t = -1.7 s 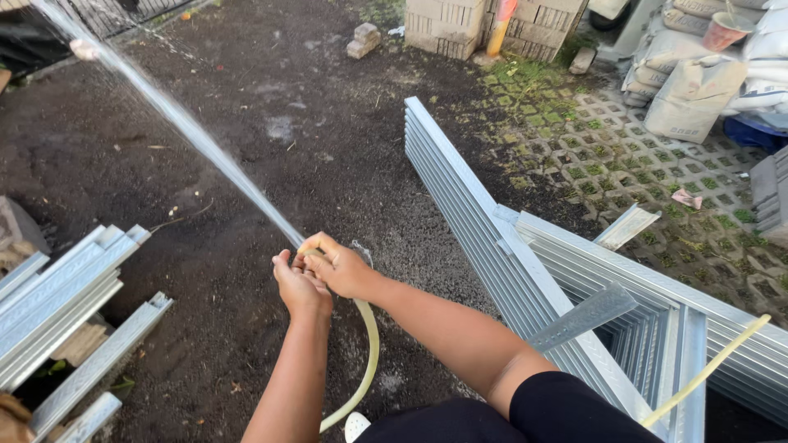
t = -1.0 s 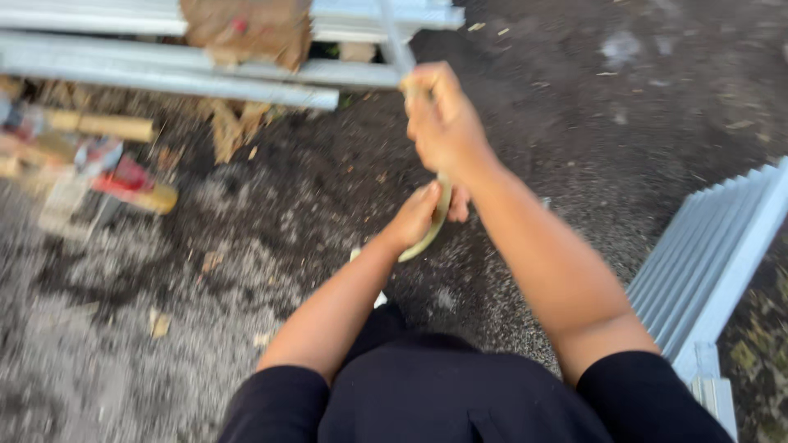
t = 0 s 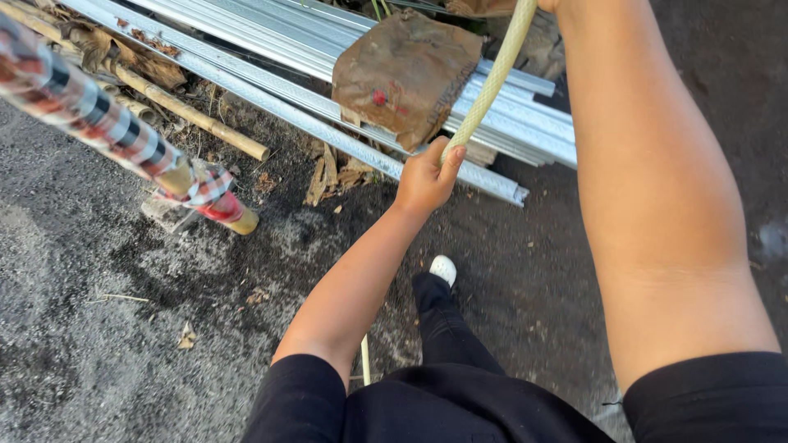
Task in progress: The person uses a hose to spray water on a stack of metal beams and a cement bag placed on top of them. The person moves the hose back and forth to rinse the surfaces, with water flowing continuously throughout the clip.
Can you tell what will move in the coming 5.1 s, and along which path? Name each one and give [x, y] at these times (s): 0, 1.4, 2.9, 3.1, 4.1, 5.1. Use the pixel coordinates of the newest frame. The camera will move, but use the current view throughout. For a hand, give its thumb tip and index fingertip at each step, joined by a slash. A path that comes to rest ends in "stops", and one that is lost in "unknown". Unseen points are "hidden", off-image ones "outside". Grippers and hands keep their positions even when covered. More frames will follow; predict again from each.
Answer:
pale yellow garden hose: [490, 89] [427, 145] [416, 128] [414, 129] [408, 134] [426, 153]
left hand: [462, 152]/[454, 160] [374, 95]/[383, 103] [361, 92]/[369, 95] [361, 91]/[368, 95] [353, 92]/[361, 95] [363, 104]/[369, 109]
right hand: outside [398, 80]/[404, 101] [392, 58]/[397, 79] [393, 60]/[396, 82] [381, 67]/[387, 89] [414, 93]/[415, 109]

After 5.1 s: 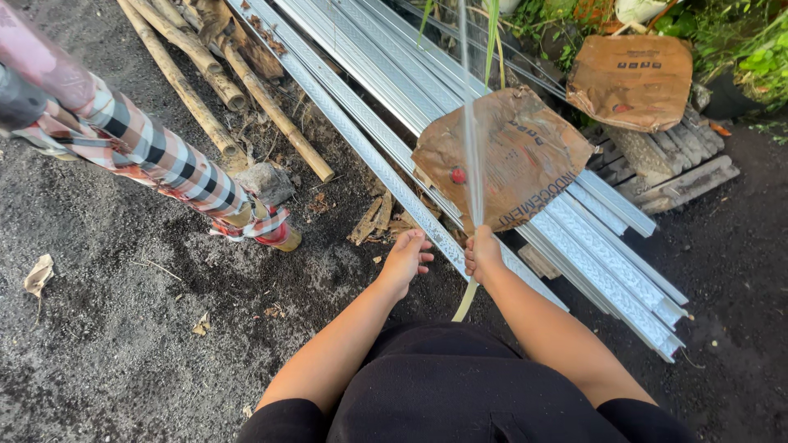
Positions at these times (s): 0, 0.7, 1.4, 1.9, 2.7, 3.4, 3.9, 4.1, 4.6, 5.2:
pale yellow garden hose: [468, 298] [468, 304] [467, 297] [462, 295] [467, 301] [480, 333] [495, 352] [496, 353] stops
left hand: [419, 234]/[425, 236] [427, 228]/[433, 230] [421, 226]/[426, 228] [424, 222]/[429, 224] [431, 228]/[436, 229] [436, 271]/[440, 269] [452, 285]/[456, 283] [456, 286]/[459, 284] [466, 286]/[469, 285] [486, 286]/[489, 287]
right hand: [479, 228]/[473, 246] [479, 231]/[472, 252] [472, 225]/[467, 244] [471, 219]/[465, 240] [472, 230]/[467, 249] [482, 259]/[480, 278] [494, 275]/[491, 296] [496, 277]/[492, 298] [505, 276]/[501, 296] [549, 284]/[533, 298]

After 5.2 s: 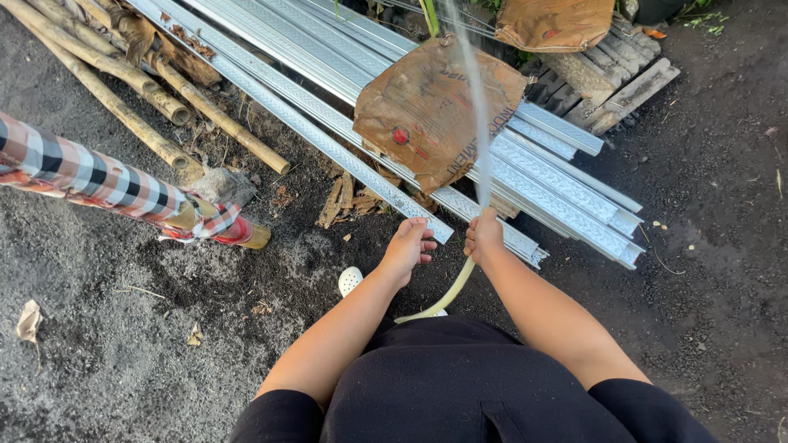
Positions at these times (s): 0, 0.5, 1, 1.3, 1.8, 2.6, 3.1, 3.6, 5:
pale yellow garden hose: [454, 289] [439, 286] [449, 293] [455, 291] [454, 289] [451, 285] [451, 296] stops
left hand: [421, 222]/[428, 224] [429, 222]/[433, 224] [432, 219]/[437, 221] [435, 220]/[439, 221] [448, 217]/[451, 218] [454, 221]/[456, 220] [453, 226]/[456, 226] [448, 226]/[453, 226] [444, 224]/[448, 223]
right hand: [488, 209]/[475, 226] [486, 221]/[474, 233] [484, 218]/[474, 234] [489, 217]/[479, 233] [499, 223]/[486, 236] [511, 232]/[493, 243] [502, 237]/[486, 248] [496, 233]/[483, 246] [483, 228]/[473, 245]

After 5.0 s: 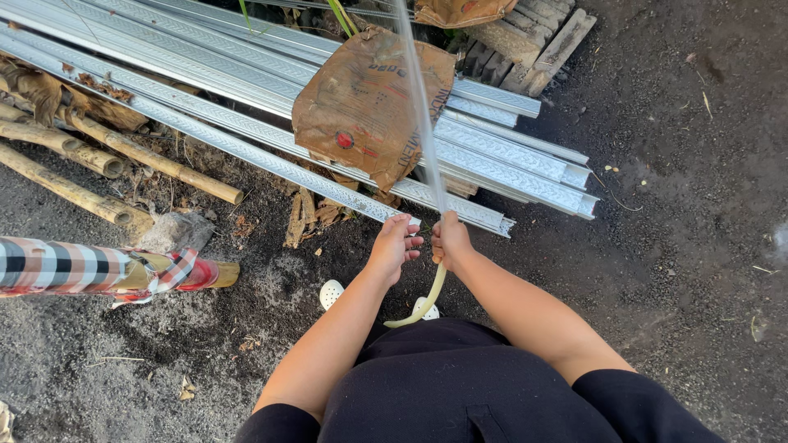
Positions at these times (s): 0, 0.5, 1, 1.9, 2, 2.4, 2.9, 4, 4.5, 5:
pale yellow garden hose: [435, 290] [436, 287] [436, 288] [440, 286] [441, 285] [443, 285] [441, 282] [418, 282] [421, 279] [419, 274]
left hand: [406, 219]/[411, 217] [401, 216]/[406, 215] [402, 215]/[407, 215] [402, 216]/[406, 218] [401, 219]/[406, 220] [397, 221]/[402, 220] [394, 222]/[400, 222] [375, 216]/[382, 213] [376, 211]/[383, 209] [376, 207]/[383, 204]
right hand: [446, 214]/[440, 233] [448, 213]/[442, 229] [448, 212]/[440, 229] [441, 212]/[437, 228] [440, 211]/[437, 229] [440, 214]/[436, 229] [442, 206]/[436, 223] [405, 205]/[401, 198] [404, 200]/[398, 196] [415, 187]/[410, 183]

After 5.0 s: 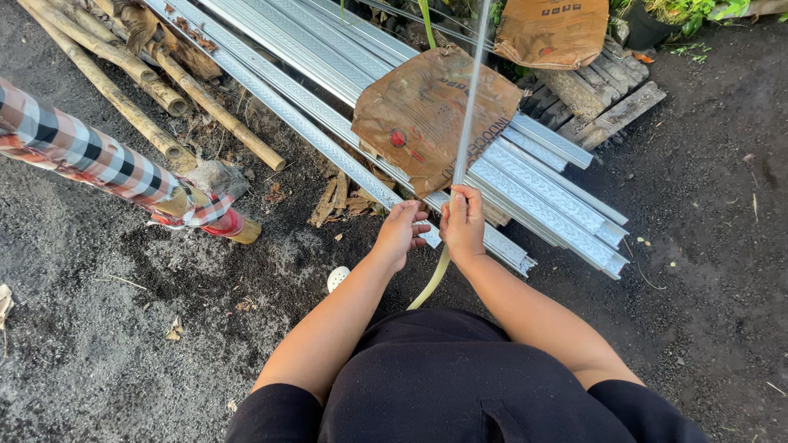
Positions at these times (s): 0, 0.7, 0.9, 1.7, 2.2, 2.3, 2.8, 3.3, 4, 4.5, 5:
pale yellow garden hose: [436, 278] [437, 279] [438, 280] [426, 295] [419, 295] [419, 296] [402, 313] [422, 351] [405, 339] [390, 338] [404, 359]
left hand: [413, 204]/[420, 204] [410, 206]/[417, 205] [411, 208]/[418, 208] [388, 228]/[402, 230] [366, 239]/[385, 241] [363, 241]/[382, 243] [338, 282]/[358, 278] [354, 293]/[376, 289] [330, 314]/[352, 305] [335, 300]/[355, 294] [357, 284]/[378, 276]
right hand: [456, 196]/[452, 191] [449, 196]/[445, 191] [449, 197]/[445, 192] [420, 218]/[415, 216] [393, 230]/[385, 229] [390, 232]/[382, 230] [389, 225]/[382, 225] [376, 263]/[366, 262] [343, 263]/[337, 262] [374, 243]/[368, 239] [396, 240]/[387, 238]

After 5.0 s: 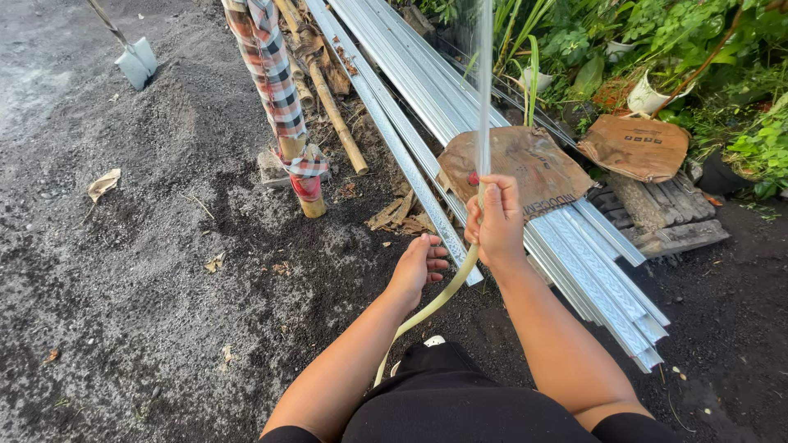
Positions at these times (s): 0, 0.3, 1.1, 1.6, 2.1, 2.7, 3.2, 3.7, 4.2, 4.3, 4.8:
pale yellow garden hose: [453, 285] [456, 282] [458, 250] [446, 260] [445, 270] [453, 275] [442, 280] [446, 283] [460, 298] [467, 321] [528, 400]
left hand: [424, 237]/[439, 242] [440, 246]/[454, 247] [455, 265]/[463, 261] [443, 276]/[453, 274] [439, 286]/[449, 288] [448, 286]/[455, 290] [438, 290]/[445, 293] [440, 293]/[446, 294] [449, 307]/[455, 309] [454, 323]/[461, 328] [510, 393]/[519, 404]
right hand: [491, 187]/[485, 183] [499, 177]/[492, 174] [472, 173]/[463, 170] [453, 187]/[446, 184] [462, 205]/[458, 202] [468, 218]/[473, 205] [454, 219]/[457, 207] [462, 224]/[467, 212] [480, 243]/[486, 230] [495, 263]/[504, 251] [593, 355]/[597, 347]

